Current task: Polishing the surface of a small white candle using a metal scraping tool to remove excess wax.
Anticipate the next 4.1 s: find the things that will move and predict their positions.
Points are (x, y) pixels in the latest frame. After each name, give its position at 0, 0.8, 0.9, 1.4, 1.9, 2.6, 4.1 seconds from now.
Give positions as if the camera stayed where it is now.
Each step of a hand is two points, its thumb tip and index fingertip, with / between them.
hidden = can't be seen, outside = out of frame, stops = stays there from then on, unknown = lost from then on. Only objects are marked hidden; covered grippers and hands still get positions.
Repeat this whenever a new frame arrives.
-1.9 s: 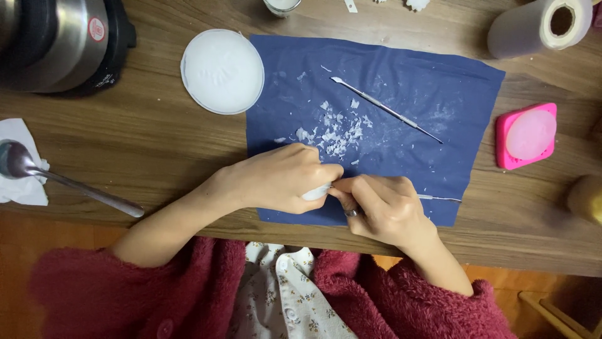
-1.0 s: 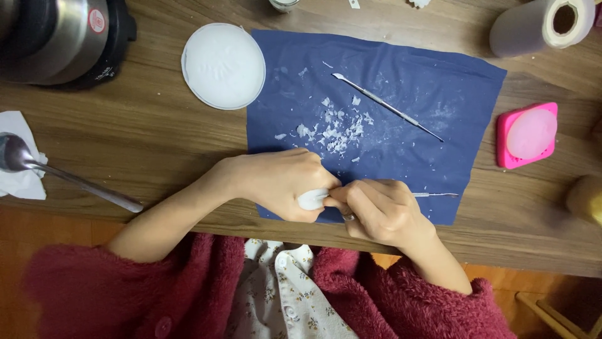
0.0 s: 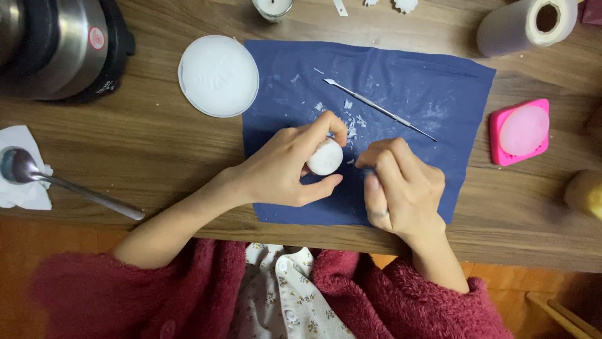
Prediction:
small round white candle: (325, 157) (326, 171) (326, 172) (324, 172) (326, 156) (326, 152) (327, 162)
double-ended metal scraping tool: (416, 179) (402, 182) (401, 182) (402, 186) (396, 184) (388, 181) (392, 185)
left hand: (341, 178)/(344, 143) (337, 181)/(347, 164) (335, 184)/(347, 165) (337, 184)/(351, 166) (343, 172)/(348, 145) (342, 170)/(346, 139) (346, 167)/(345, 151)
right hand: (370, 173)/(357, 166) (354, 171)/(345, 170) (350, 172)/(342, 173) (355, 179)/(350, 180) (370, 166)/(360, 143) (350, 166)/(343, 164) (366, 170)/(349, 159)

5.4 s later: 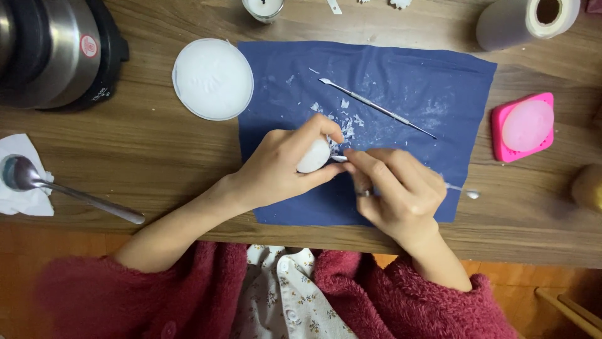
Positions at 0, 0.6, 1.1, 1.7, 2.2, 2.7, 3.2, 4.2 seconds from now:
small round white candle: (314, 155) (318, 169) (317, 177) (312, 185) (310, 188) (310, 190) (308, 195) (311, 145)
double-ended metal scraping tool: (405, 177) (402, 184) (401, 188) (402, 189) (399, 187) (396, 189) (392, 190) (427, 171)
left hand: (337, 165)/(339, 139) (336, 165)/(331, 158) (329, 175)/(341, 158) (325, 188)/(320, 183) (325, 194)/(313, 192) (325, 198)/(311, 195) (325, 208)/(306, 202) (326, 165)/(327, 131)
right hand: (356, 156)/(348, 157) (346, 159)/(343, 164) (343, 169)/(342, 172) (338, 178)/(340, 182) (333, 181)/(338, 185) (331, 185)/(336, 189) (334, 196)/(334, 194) (348, 155)/(367, 163)

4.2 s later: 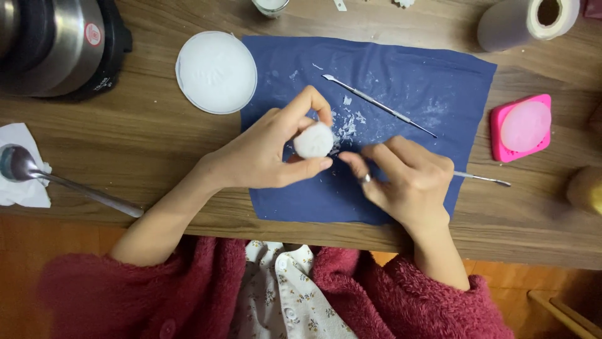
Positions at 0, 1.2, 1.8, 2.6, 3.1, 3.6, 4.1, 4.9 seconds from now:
small round white candle: (314, 140) (320, 167) (318, 176) (315, 179) (320, 148) (320, 164) (317, 172) (314, 178)
double-ended metal scraping tool: (428, 169) (399, 181) (396, 184) (415, 184) (398, 175) (396, 181) (392, 186) (391, 188)
left hand: (328, 161)/(330, 126) (339, 162)/(337, 156) (332, 176)/(335, 172) (330, 186)/(330, 182) (338, 153)/(336, 137) (340, 158)/(332, 153) (326, 168)/(342, 156) (317, 181)/(325, 174)
right hand: (350, 152)/(368, 160) (348, 162)/(348, 167) (345, 172)/(347, 174) (360, 181)/(367, 178) (356, 156)/(351, 159) (348, 160)/(347, 164) (346, 173)/(345, 176) (340, 178)/(339, 179)

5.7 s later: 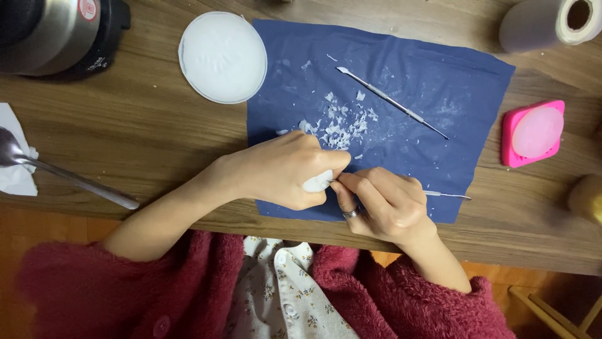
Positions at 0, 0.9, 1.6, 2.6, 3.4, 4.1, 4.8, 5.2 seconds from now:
small round white candle: (318, 181) (323, 177) (325, 165) (329, 158) (331, 152) (335, 161) (327, 172) (324, 175)
double-ended metal scraping tool: (400, 189) (407, 183) (400, 184) (409, 184) (421, 171) (415, 182) (408, 187) (406, 189)
left hand: (317, 182)/(323, 179) (326, 183)/(336, 179) (327, 169)/(341, 152) (346, 160)/(353, 143) (353, 155)/(358, 141) (353, 149)/(353, 149) (345, 166)/(349, 158) (331, 174)/(337, 170)
right hand: (339, 183)/(342, 185) (345, 199)/(349, 195) (344, 178)/(341, 173) (352, 160)/(352, 154) (383, 166)/(370, 146) (368, 160)/(365, 165) (354, 171)/(357, 174) (350, 174)/(354, 180)

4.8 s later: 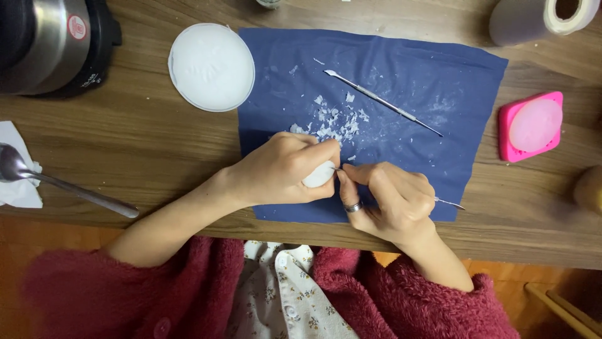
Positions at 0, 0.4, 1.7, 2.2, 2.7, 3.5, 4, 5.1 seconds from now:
small round white candle: (319, 174) (316, 177) (318, 144) (329, 161) (330, 163) (324, 171) (321, 175) (311, 158)
double-ended metal scraping tool: (399, 187) (398, 189) (438, 175) (410, 183) (406, 184) (401, 187) (399, 188) (426, 178)
left hand: (337, 168)/(340, 159) (324, 176)/(329, 173) (336, 153)/(339, 135) (346, 156)/(351, 149) (347, 157)/(345, 150) (334, 168)/(349, 150) (326, 179)/(339, 164) (328, 183)/(327, 147)
right hand: (345, 172)/(348, 176) (341, 176)/(346, 181) (374, 142)/(372, 149) (362, 160)/(359, 165) (357, 160)/(355, 165) (347, 169)/(348, 172) (342, 174)/(344, 178) (360, 171)/(365, 173)

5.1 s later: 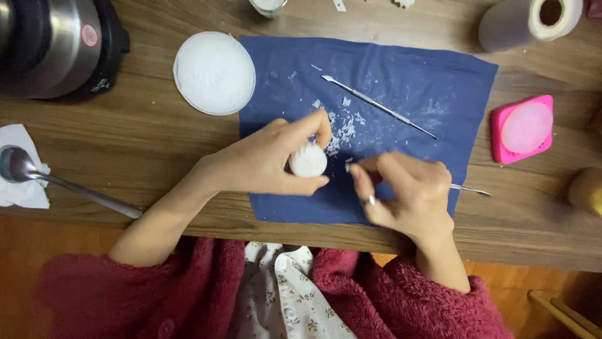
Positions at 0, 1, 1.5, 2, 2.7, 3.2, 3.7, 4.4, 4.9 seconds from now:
small round white candle: (308, 160) (317, 170) (318, 169) (319, 171) (317, 176) (315, 178) (314, 182) (312, 188) (310, 195)
double-ended metal scraping tool: (419, 180) (395, 187) (393, 188) (391, 190) (387, 192) stops
left hand: (324, 184)/(323, 149) (336, 168)/(347, 148) (335, 162)/(339, 153) (337, 160)/(336, 156) (330, 170)/(337, 163) (323, 173)/(329, 170) (320, 178)/(323, 176) (315, 189)/(318, 187) (312, 199)/(311, 195)
right hand: (355, 173)/(360, 175) (347, 171)/(343, 173) (345, 171)/(343, 175) (344, 172)/(340, 178) (339, 175)/(337, 181) (338, 177)/(336, 184) (336, 182)/(335, 186) (334, 188)/(334, 190) (330, 195)/(333, 200)

